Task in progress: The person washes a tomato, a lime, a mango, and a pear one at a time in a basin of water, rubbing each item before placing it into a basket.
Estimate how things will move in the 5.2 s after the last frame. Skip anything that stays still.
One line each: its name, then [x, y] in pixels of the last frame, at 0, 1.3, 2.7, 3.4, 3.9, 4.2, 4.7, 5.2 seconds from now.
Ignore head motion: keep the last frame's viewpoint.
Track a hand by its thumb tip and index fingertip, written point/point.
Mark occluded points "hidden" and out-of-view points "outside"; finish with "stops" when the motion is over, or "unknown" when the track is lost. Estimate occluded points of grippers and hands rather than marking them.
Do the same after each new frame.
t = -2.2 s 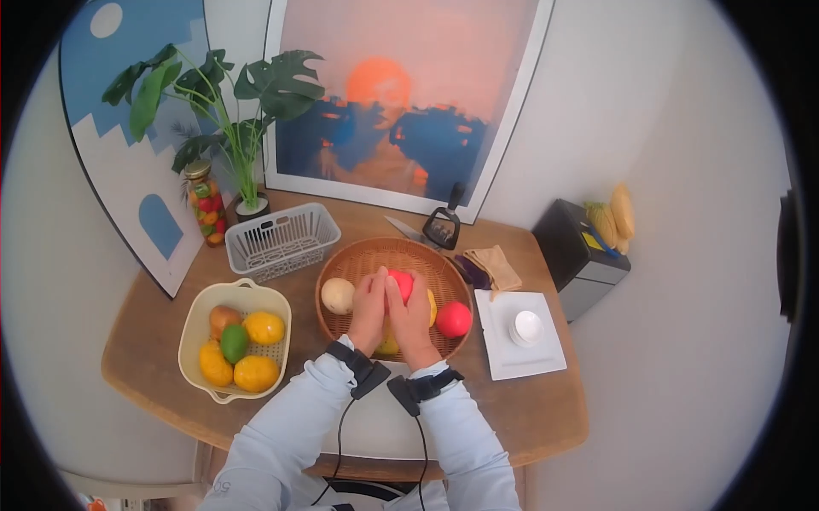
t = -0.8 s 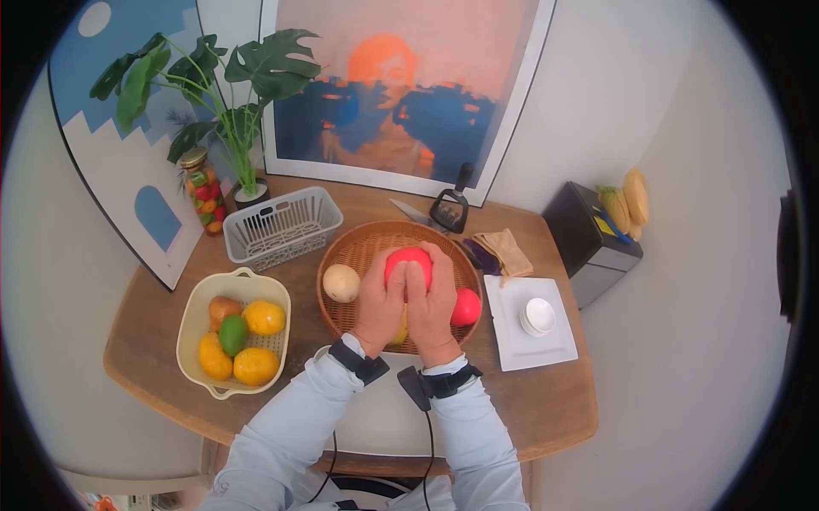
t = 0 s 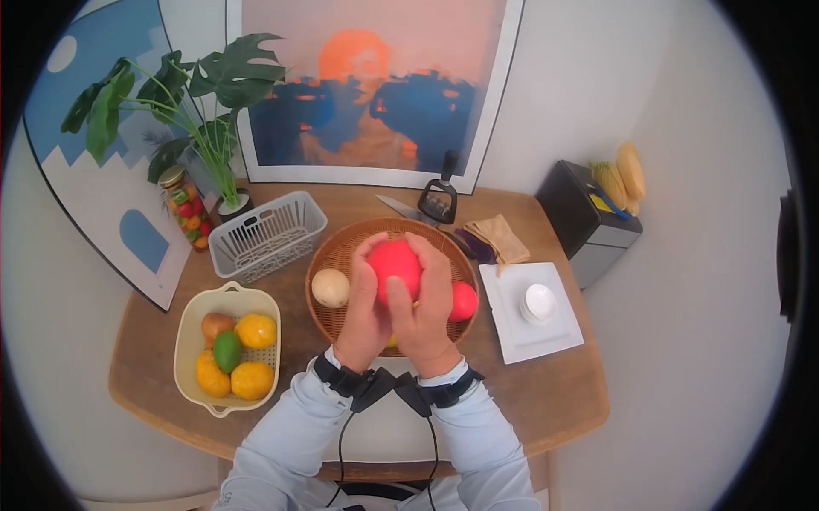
large red tomato: [394, 270] [389, 278] [389, 270] [383, 280] [391, 286] [394, 288] [376, 279] [383, 280]
left hand: [367, 262]/[389, 244] [346, 251]/[391, 246] [363, 257]/[376, 244] [356, 258]/[379, 250] [357, 257]/[387, 256] [363, 257]/[392, 257] [342, 249]/[378, 248] [343, 250]/[383, 249]
right hand: [393, 278]/[415, 242] [387, 281]/[409, 241] [382, 273]/[405, 248] [397, 266]/[398, 250] [389, 274]/[403, 255] [410, 263]/[408, 255] [363, 292]/[394, 246] [377, 280]/[397, 248]

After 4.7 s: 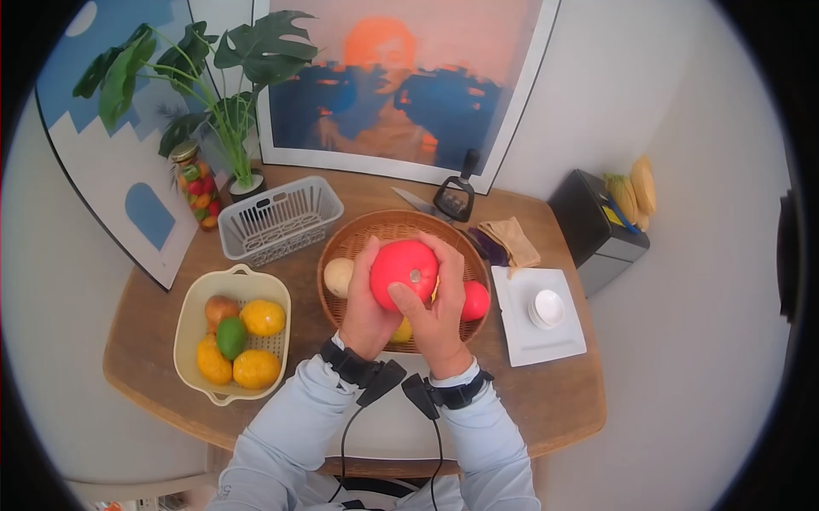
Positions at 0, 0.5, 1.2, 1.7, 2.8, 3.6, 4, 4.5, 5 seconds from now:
large red tomato: [403, 273] [409, 274] [409, 277] [397, 271] [403, 274] [400, 274] [395, 273] [394, 272] [423, 267]
left hand: [369, 240]/[405, 241] [370, 240]/[410, 243] [369, 239]/[405, 243] [358, 237]/[397, 238] [363, 239]/[401, 239] [360, 239]/[398, 238] [356, 238]/[396, 237] [359, 238]/[398, 237] [390, 250]/[417, 240]
right hand: [390, 285]/[425, 241] [404, 274]/[426, 243] [418, 265]/[426, 242] [394, 279]/[416, 236] [401, 274]/[420, 238] [408, 280]/[417, 236] [400, 280]/[414, 234] [380, 291]/[414, 233] [418, 263]/[445, 233]

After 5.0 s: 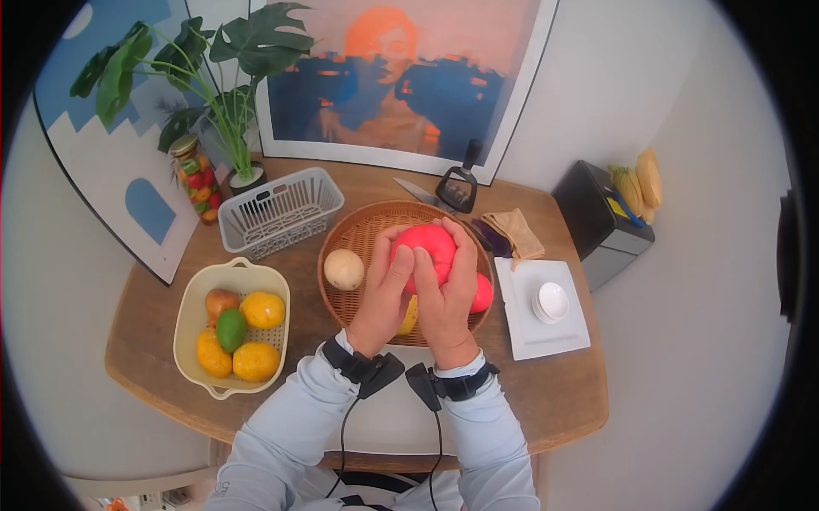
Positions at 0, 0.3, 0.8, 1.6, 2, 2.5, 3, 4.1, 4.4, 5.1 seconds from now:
large red tomato: [422, 258] [417, 261] [420, 262] [418, 263] [420, 263] [419, 265] [418, 266] [419, 264] [425, 267] [440, 261]
left hand: [388, 241]/[417, 230] [383, 234]/[418, 233] [389, 239]/[416, 235] [386, 235]/[421, 237] [392, 238]/[417, 237] [396, 240]/[417, 241] [398, 239]/[419, 237] [398, 236]/[421, 237] [401, 243]/[426, 244] [455, 288]/[435, 248]
right hand: [417, 254]/[444, 223] [418, 257]/[436, 224] [428, 253]/[434, 228] [443, 248]/[435, 232] [421, 257]/[432, 233] [446, 249]/[432, 233] [412, 259]/[430, 233] [412, 258]/[429, 233] [426, 254]/[435, 236] [476, 244]/[453, 235]

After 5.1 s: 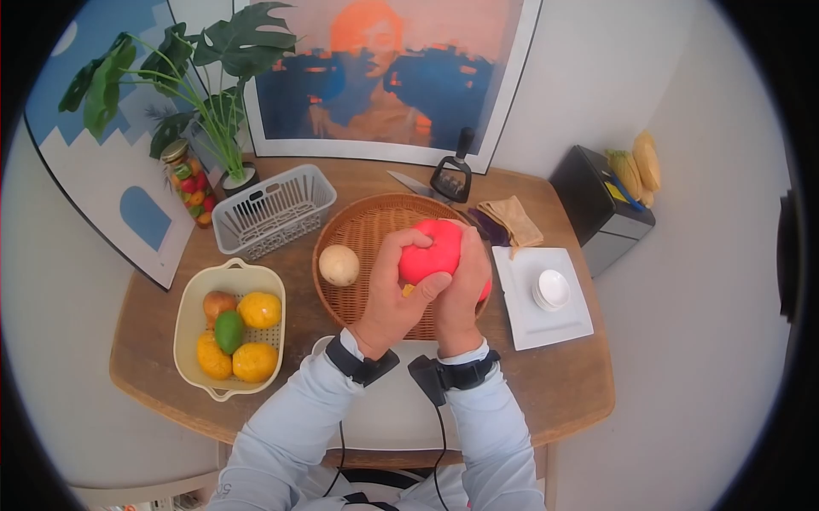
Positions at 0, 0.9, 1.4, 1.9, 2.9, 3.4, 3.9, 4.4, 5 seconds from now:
large red tomato: [431, 252] [416, 251] [410, 254] [415, 247] [409, 249] [411, 251] [417, 252] [412, 254] [414, 260]
left hand: [448, 279]/[425, 239] [388, 235]/[405, 224] [399, 244]/[406, 224] [395, 237]/[411, 222] [408, 245]/[404, 220] [410, 249]/[410, 222] [411, 246]/[413, 222] [415, 249]/[410, 225] [405, 254]/[411, 229]
right hand: [468, 233]/[444, 224] [423, 243]/[436, 222] [442, 236]/[434, 227] [427, 239]/[434, 219] [435, 233]/[426, 223] [446, 231]/[426, 224] [459, 229]/[431, 225] [450, 230]/[428, 227] [451, 229]/[434, 230]

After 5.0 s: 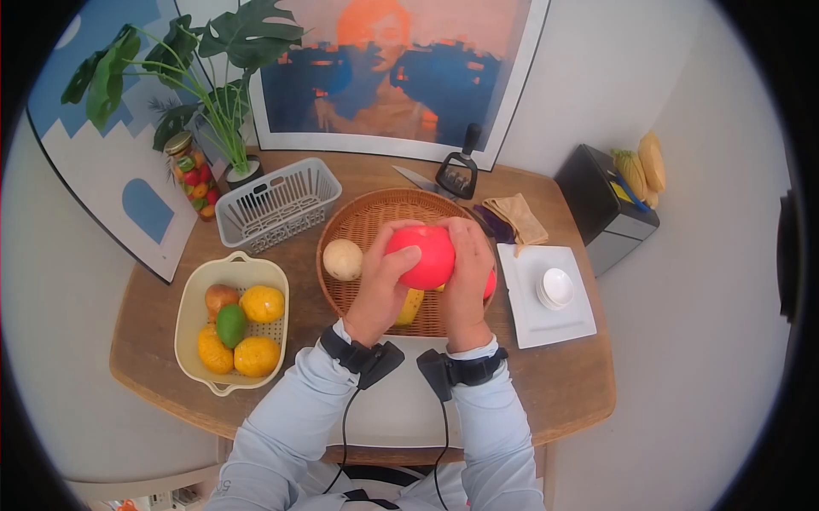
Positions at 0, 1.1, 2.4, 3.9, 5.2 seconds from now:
large red tomato: [421, 255] [425, 258] [414, 247] [408, 245] [414, 258]
left hand: [412, 249]/[418, 224] [416, 238]/[433, 238] [390, 222]/[423, 223] [373, 212]/[413, 209] [398, 226]/[426, 234]
right hand: [458, 224]/[441, 226] [431, 235]/[442, 222] [405, 244]/[425, 212] [410, 243]/[417, 210] [396, 254]/[417, 223]

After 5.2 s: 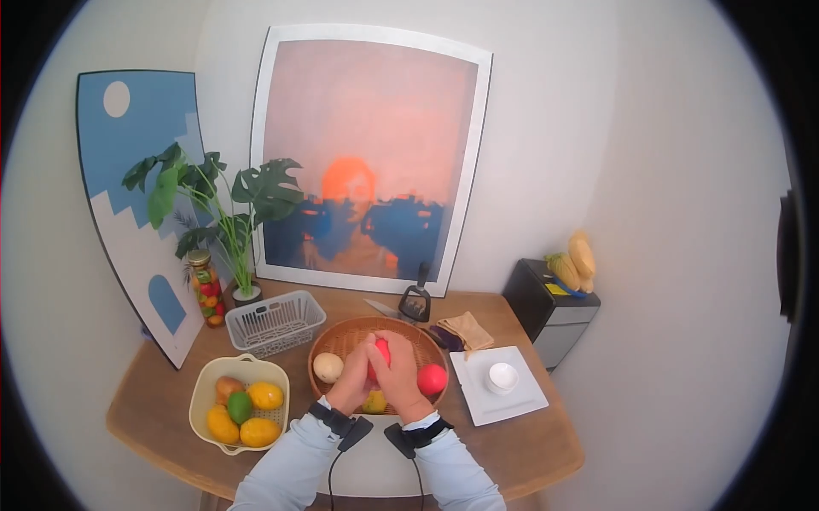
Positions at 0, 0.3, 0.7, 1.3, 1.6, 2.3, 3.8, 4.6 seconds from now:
large red tomato: [379, 356] [379, 403] [378, 436] [390, 470] [390, 459] [393, 463] [387, 458] [378, 461]
left hand: [368, 337]/[387, 343] [390, 393]/[394, 396] [381, 448]/[377, 436] [378, 471]/[385, 458] [377, 474]/[383, 459] [382, 469]/[392, 455] [369, 460]/[368, 453] [366, 451]/[371, 451]
right hand: [367, 352]/[379, 334] [367, 414]/[372, 388] [367, 456]/[377, 420] [382, 470]/[390, 449] [389, 473]/[392, 446] [395, 470]/[392, 445] [386, 468]/[379, 441] [377, 477]/[373, 448]

